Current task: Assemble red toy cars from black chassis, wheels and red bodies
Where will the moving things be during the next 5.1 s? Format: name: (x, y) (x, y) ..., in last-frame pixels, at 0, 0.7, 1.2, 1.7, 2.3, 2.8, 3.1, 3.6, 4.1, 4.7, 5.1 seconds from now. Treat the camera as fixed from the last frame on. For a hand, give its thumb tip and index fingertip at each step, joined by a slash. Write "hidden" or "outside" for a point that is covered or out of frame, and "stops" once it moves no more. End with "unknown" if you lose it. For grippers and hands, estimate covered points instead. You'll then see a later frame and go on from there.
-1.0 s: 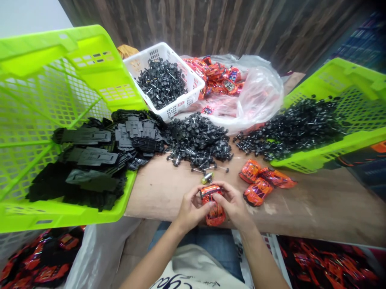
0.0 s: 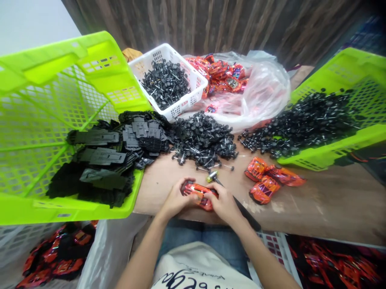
red toy car: (199, 194) (202, 196) (202, 199) (207, 199) (203, 193) (222, 196) (220, 194) (208, 196) (212, 200) (255, 200) (290, 167)
small black-handled hammer: (236, 204) (236, 204) (236, 204) (226, 191) (238, 217) (238, 206) stops
left hand: (199, 198)/(195, 181) (202, 199)/(201, 192) (204, 198)/(201, 194) (202, 190)/(199, 186) (197, 187)/(194, 179) (210, 194)/(218, 182) (207, 194)/(215, 179) (199, 195)/(205, 189) (206, 198)/(210, 191) (211, 188)/(217, 174) (156, 144)/(148, 135)
right hand: (207, 191)/(203, 191) (209, 200)/(206, 197) (211, 199)/(206, 195) (222, 191)/(224, 191) (242, 231)/(238, 240) (219, 192)/(216, 178) (223, 192)/(220, 183) (214, 195)/(210, 191) (212, 202)/(213, 188) (257, 198)/(256, 191) (268, 177)/(268, 172)

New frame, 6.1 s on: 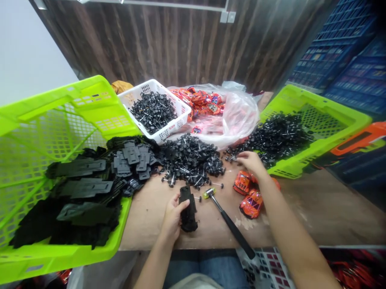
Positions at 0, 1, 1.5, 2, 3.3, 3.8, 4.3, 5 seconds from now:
black car chassis: (188, 209) (195, 220) (192, 216) (185, 222) (193, 231) (193, 230) (190, 241) (182, 221)
pull-back motor with wheels: (236, 158) (197, 205) (194, 201) (190, 208) (196, 215) (197, 212) (197, 217) (209, 221)
left hand: (192, 199)/(186, 193) (199, 216)/(198, 215) (197, 213)/(194, 211) (193, 221)/(187, 218) (196, 221)/(193, 222) (195, 216)/(197, 215) (196, 222)/(197, 221) (173, 205)/(173, 199)
right hand: (236, 163)/(234, 160) (198, 212)/(199, 203) (198, 206)/(196, 196) (191, 213)/(186, 201) (197, 219)/(193, 203) (199, 219)/(197, 206) (203, 216)/(201, 214) (209, 226)/(211, 217)

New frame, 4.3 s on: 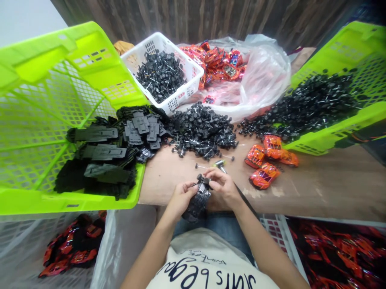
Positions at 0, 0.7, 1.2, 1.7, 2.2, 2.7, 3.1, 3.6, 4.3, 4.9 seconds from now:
black car chassis: (197, 201) (189, 185) stops
black car chassis: hidden hidden hidden (183, 169) (207, 187) (214, 197) (213, 198) (213, 216) (189, 213) (176, 181)
pull-back motor with wheels: (204, 182) (215, 188) (216, 187) (219, 182) (223, 179) (218, 184) (216, 184) (217, 199) (191, 194) (167, 180)
axle with black wheels: (203, 167) (203, 167) (203, 167) (203, 167) (203, 167) (203, 167) (203, 167) (203, 167) (203, 167) (189, 181)
left hand: (203, 187)/(204, 186) (182, 173)/(181, 167) (145, 136)/(148, 131) (173, 148)/(169, 145) (212, 187)/(207, 170) (217, 196)/(219, 187) (215, 197)/(218, 189) (216, 215)/(216, 205) (190, 200)/(189, 196) (177, 181)/(169, 179)
right hand: (210, 182)/(208, 180) (215, 192)/(217, 184) (216, 191)/(217, 185) (217, 188)/(218, 182) (221, 184)/(223, 176) (222, 193)/(221, 180) (220, 193)/(218, 180) (219, 206)/(216, 193) (196, 195)/(192, 179) (193, 192)/(191, 192)

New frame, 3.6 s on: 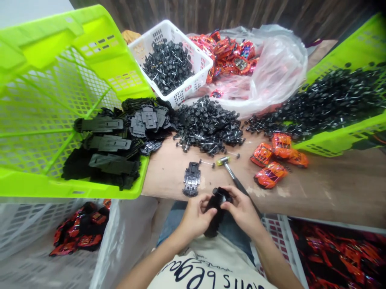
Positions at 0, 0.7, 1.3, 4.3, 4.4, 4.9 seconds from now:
black car chassis: (215, 211) (191, 207) (179, 175) (190, 159) (190, 164) (195, 166)
pull-back motor with wheels: (220, 195) (194, 188) (170, 174) (184, 153) (184, 152) (190, 154)
axle with black wheels: (207, 163) (207, 163) (192, 176) hidden (193, 170) (199, 174)
red toy car body: hidden hidden hidden (218, 80) (231, 78) (236, 185)
left hand: (218, 211)/(218, 201) (193, 195)/(191, 190) (180, 175)/(172, 173) (186, 157)/(182, 152) (186, 155)/(183, 151) (194, 160)/(188, 153)
right hand: (222, 202)/(219, 189) (199, 190)/(195, 174) (196, 187)/(193, 186) (215, 80)/(217, 76) (227, 81)/(229, 76) (237, 177)/(231, 172)

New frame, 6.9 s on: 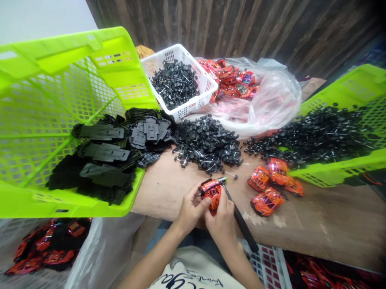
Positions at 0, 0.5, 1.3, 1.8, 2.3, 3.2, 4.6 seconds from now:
black car chassis: (206, 196) (206, 196) (201, 200) (198, 200) (200, 205) (198, 204) (200, 196)
red toy car body: (212, 194) (212, 194) (206, 197) (201, 196) (201, 199) (198, 199) (200, 204)
left hand: (208, 195)/(209, 183) (204, 192)/(209, 182) (210, 201)/(208, 184) (200, 201)/(196, 185) (201, 194)/(200, 194) (201, 206)/(198, 199) (199, 192)/(195, 186)
right hand: (205, 201)/(221, 184) (204, 201)/(220, 184) (212, 202)/(213, 184) (208, 203)/(207, 190) (210, 202)/(208, 200) (209, 204)/(204, 201) (233, 208)/(238, 210)

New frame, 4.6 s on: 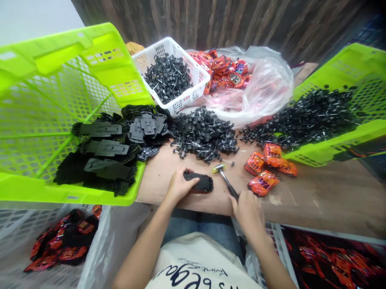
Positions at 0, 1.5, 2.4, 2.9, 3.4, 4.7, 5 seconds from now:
black car chassis: (198, 182) (204, 176) (208, 185) hidden hidden hidden hidden
red toy car body: (198, 189) (199, 174) (208, 178) (282, 164) (287, 172) (280, 180) (280, 180)
black car chassis: hidden hidden hidden (147, 143) (166, 158) (173, 176) (175, 180)
left hand: (197, 179)/(193, 174) (203, 175)/(195, 157) (194, 183)/(195, 168) (154, 150)/(155, 148) (167, 156)/(165, 150) (179, 172)/(175, 171) (179, 177)/(176, 175)
right hand: (229, 190)/(234, 192) (207, 191)/(206, 183) (215, 182)/(212, 173) (266, 173)/(268, 170) (285, 171)/(288, 168) (202, 182)/(203, 182) (196, 188)/(198, 183)

